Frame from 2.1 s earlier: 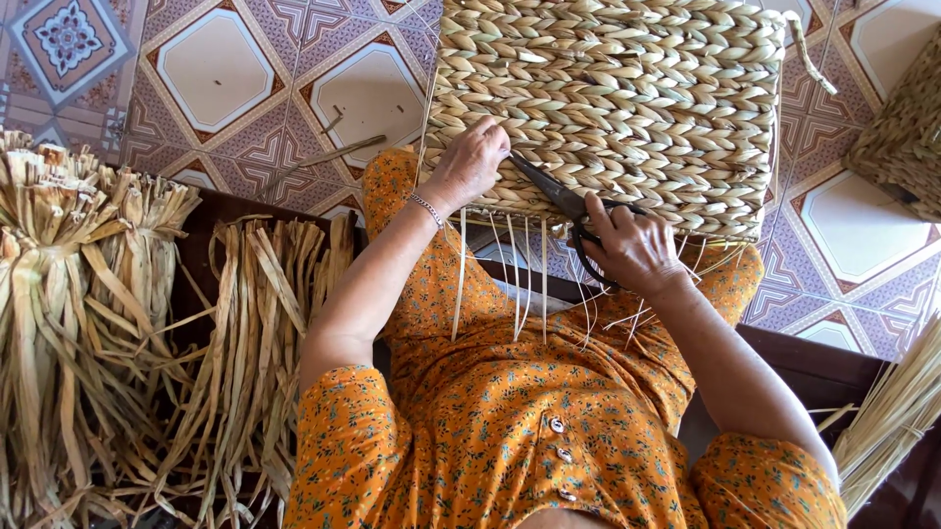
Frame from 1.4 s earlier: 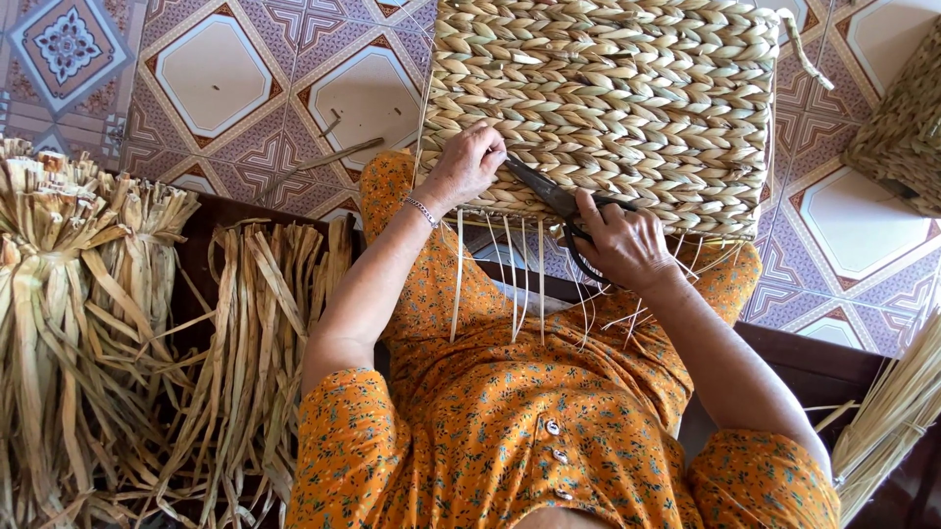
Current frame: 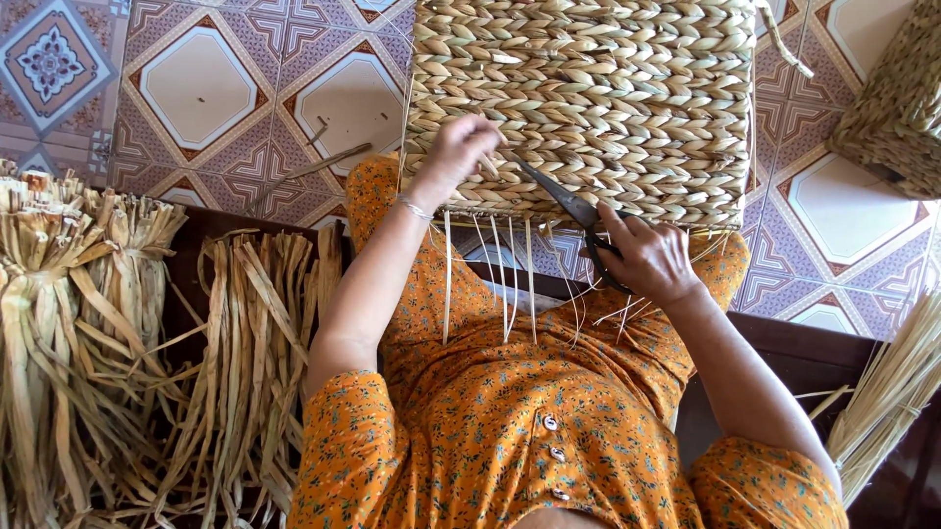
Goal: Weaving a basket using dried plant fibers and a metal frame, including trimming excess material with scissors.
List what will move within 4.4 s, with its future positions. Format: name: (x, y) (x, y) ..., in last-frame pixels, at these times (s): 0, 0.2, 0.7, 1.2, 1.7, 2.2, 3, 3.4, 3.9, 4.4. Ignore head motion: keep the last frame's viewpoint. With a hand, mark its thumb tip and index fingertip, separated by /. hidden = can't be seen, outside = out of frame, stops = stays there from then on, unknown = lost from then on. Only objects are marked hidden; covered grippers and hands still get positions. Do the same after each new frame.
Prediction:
black metal scissors: (579, 210) (593, 209) (584, 197) (561, 187) (554, 187) (554, 190) (573, 176) (532, 149) (521, 153) (556, 139)
bunch of short fiber trimmings: (487, 159) (455, 147) (499, 143) hidden hidden hidden (474, 119) (464, 108) (450, 95) hidden
left hand: (498, 140)/(498, 143) (450, 116)/(455, 123) (501, 147)/(502, 143) (489, 134)/(490, 132) (499, 134)/(496, 136) (494, 135)/(488, 136) (473, 120)/(471, 110) (461, 89)/(460, 95) (447, 82)/(446, 84) (456, 74)/(456, 73)
right hand: (598, 247)/(601, 204) (607, 244)/(616, 200) (592, 231)/(605, 184) (577, 223)/(582, 173) (571, 222)/(571, 173) (570, 223)/(573, 173) (591, 214)/(593, 162) (550, 184)/(550, 133) (540, 190)/(541, 141) (568, 175)/(578, 133)

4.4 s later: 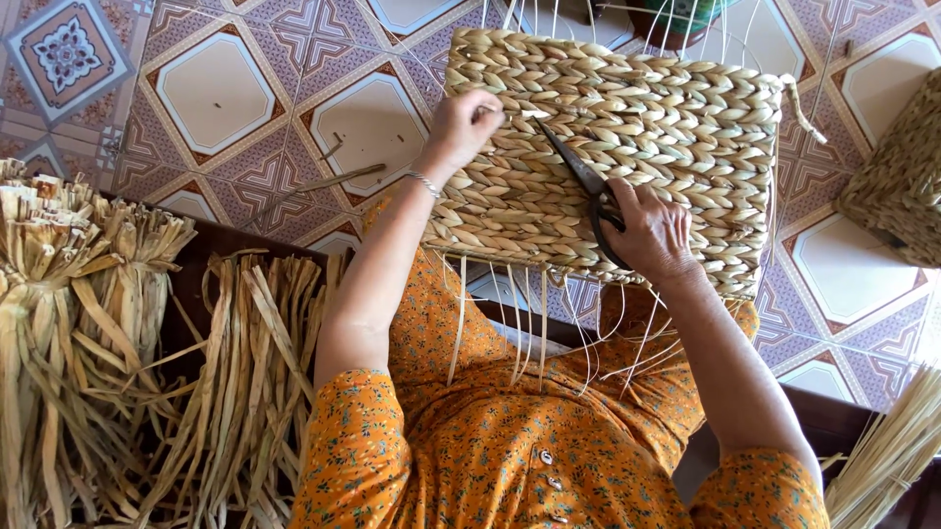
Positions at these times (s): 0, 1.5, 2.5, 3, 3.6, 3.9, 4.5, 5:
black metal scissors: (591, 182) (599, 177) (603, 173) (609, 181) (639, 182) (607, 157) (594, 152) (682, 196)
bunch of short fiber trimmings: hidden hidden hidden (521, 118) (527, 98) (529, 88) (530, 64) hidden
left hand: (499, 110)/(499, 109) (503, 94)/(499, 97) (541, 107)/(537, 112) (525, 94)/(522, 101) (553, 92)/(551, 103) (538, 82)/(532, 84) (536, 70)/(528, 72) (595, 110)/(590, 98)
right hand: (599, 218)/(613, 179) (603, 209)/(624, 168) (612, 208)/(626, 163) (615, 216)/(631, 172) (641, 221)/(665, 177) (614, 196)/(632, 147) (608, 193)/(619, 149) (669, 234)/(708, 190)

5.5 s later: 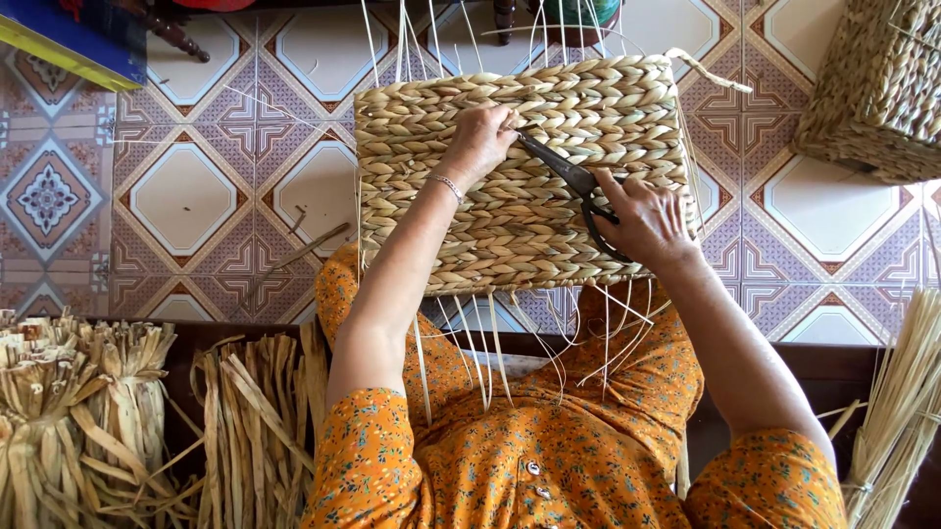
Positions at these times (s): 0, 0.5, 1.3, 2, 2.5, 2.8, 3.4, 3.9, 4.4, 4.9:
black metal scissors: (579, 181) (579, 185) (605, 193) (581, 178) (567, 165) (653, 198) (644, 310) (620, 303) (621, 303) (703, 254)
left hand: (518, 128)/(511, 127) (517, 123)/(512, 129) (514, 123)/(513, 126) (512, 113)/(505, 115) (501, 103)/(490, 113) (488, 156)/(481, 155) (521, 220)/(516, 222) (547, 251)/(548, 249) (549, 233)/(544, 238) (599, 170)/(602, 170)
right hand: (595, 216)/(600, 169) (593, 220)/(599, 175) (615, 224)/(625, 185) (595, 215)/(601, 167) (584, 203)/(588, 156) (644, 236)/(664, 201) (642, 344)/(660, 299) (632, 337)/(636, 292) (628, 329)/(640, 292) (689, 290)/(722, 249)

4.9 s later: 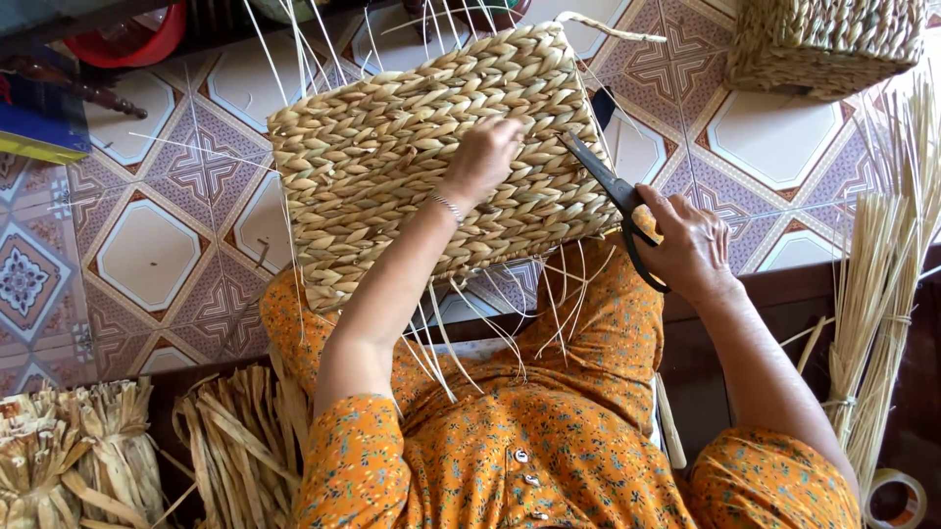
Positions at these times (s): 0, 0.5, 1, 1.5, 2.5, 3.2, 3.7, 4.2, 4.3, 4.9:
black metal scissors: (623, 197) (594, 166) (560, 171) (555, 172) (509, 120) (500, 112) (508, 104) (505, 117) (499, 123) (443, 127)
bunch of short fiber trimmings: hidden hidden (491, 112) (468, 99) hidden hidden hidden hidden hidden hidden
left hand: (515, 136)/(518, 135) (513, 131)/(511, 131) (493, 113)/(495, 118) (479, 103)/(478, 104) (422, 74)/(417, 78) (424, 65)/(420, 72) (382, 62)/(375, 69) (412, 80)/(409, 89) (402, 76)/(400, 88) (386, 78)/(378, 84)
right hand: (618, 235)/(639, 188) (597, 200)/(609, 156) (569, 207)/(577, 160) (564, 202)/(569, 160) (528, 160)/(528, 103) (522, 149)/(512, 95) (516, 139)/(521, 94) (518, 154)/(519, 102) (510, 159)/(514, 107) (463, 158)/(450, 108)

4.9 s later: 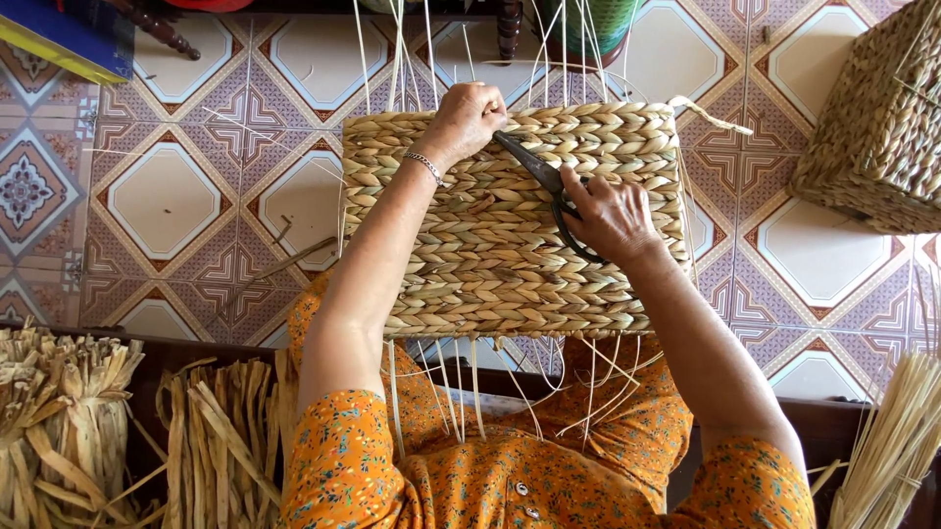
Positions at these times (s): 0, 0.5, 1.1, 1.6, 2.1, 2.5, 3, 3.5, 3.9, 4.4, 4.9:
black metal scissors: (551, 178) (572, 178) (527, 167) (489, 156) (486, 158) (489, 160) (459, 159) (459, 163) (584, 245) (748, 384) (666, 382)
bunch of short fiber trimmings: hidden (394, 68) hidden hidden hidden hidden hidden hidden (294, 189) (306, 287) hidden
left hand: (506, 117)/(497, 120) (409, 78)/(406, 83) (444, 124)/(438, 124) (434, 107)/(421, 115) (413, 89)/(405, 101) (385, 121)/(381, 128) (374, 131)/(384, 128) (370, 121)/(371, 124) (307, 173)/(302, 165) (310, 266)/(313, 259) (403, 287)/(409, 277)
right hand: (559, 211)/(565, 164) (579, 210)/(587, 167) (531, 201)/(544, 156) (500, 191)/(505, 145) (498, 183)/(496, 147) (498, 189)/(503, 146) (478, 189)/(468, 142) (472, 189)/(470, 149) (572, 267)/(590, 221) (729, 399)/(729, 382) (655, 397)/(673, 356)

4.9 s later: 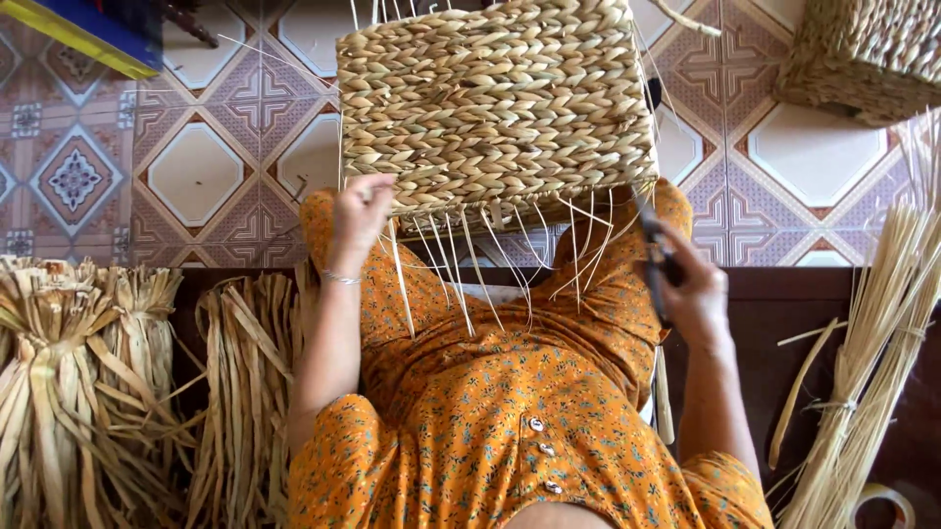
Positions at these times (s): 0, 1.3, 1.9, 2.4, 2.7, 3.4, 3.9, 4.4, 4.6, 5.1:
black metal scissors: (653, 250) (497, 152) (570, 205) (598, 218) (663, 257) (740, 316) (740, 330) (677, 340) (677, 340) hidden
rectangular woven basket with loose strands: (496, 106) (496, 106) (496, 106) (496, 106) (496, 106) (496, 106) (496, 106) (496, 106) (496, 106) (495, 134)
bunch of short fiber trimmings: hidden hidden (438, 98) (439, 69) (393, 94) (260, 214) (254, 205) hidden hidden hidden
left hand: (389, 192)/(394, 182) (410, 175)/(415, 176) (444, 101)/(436, 102) (440, 78)/(433, 86) (410, 85)/(410, 91) (245, 197)/(251, 202) (262, 197)/(262, 202) (284, 168)/(291, 183) (299, 167)/(293, 159) (350, 130)/(350, 150)
right hand: (643, 266)/(658, 222) (534, 186)/(531, 153) (589, 241)/(598, 201) (600, 257)/(615, 217) (642, 271)/(668, 237) (729, 329)/(760, 318) (739, 335)/(770, 329) (726, 172)/(727, 171) (673, 105)/(692, 88) (652, 87)/(651, 88)

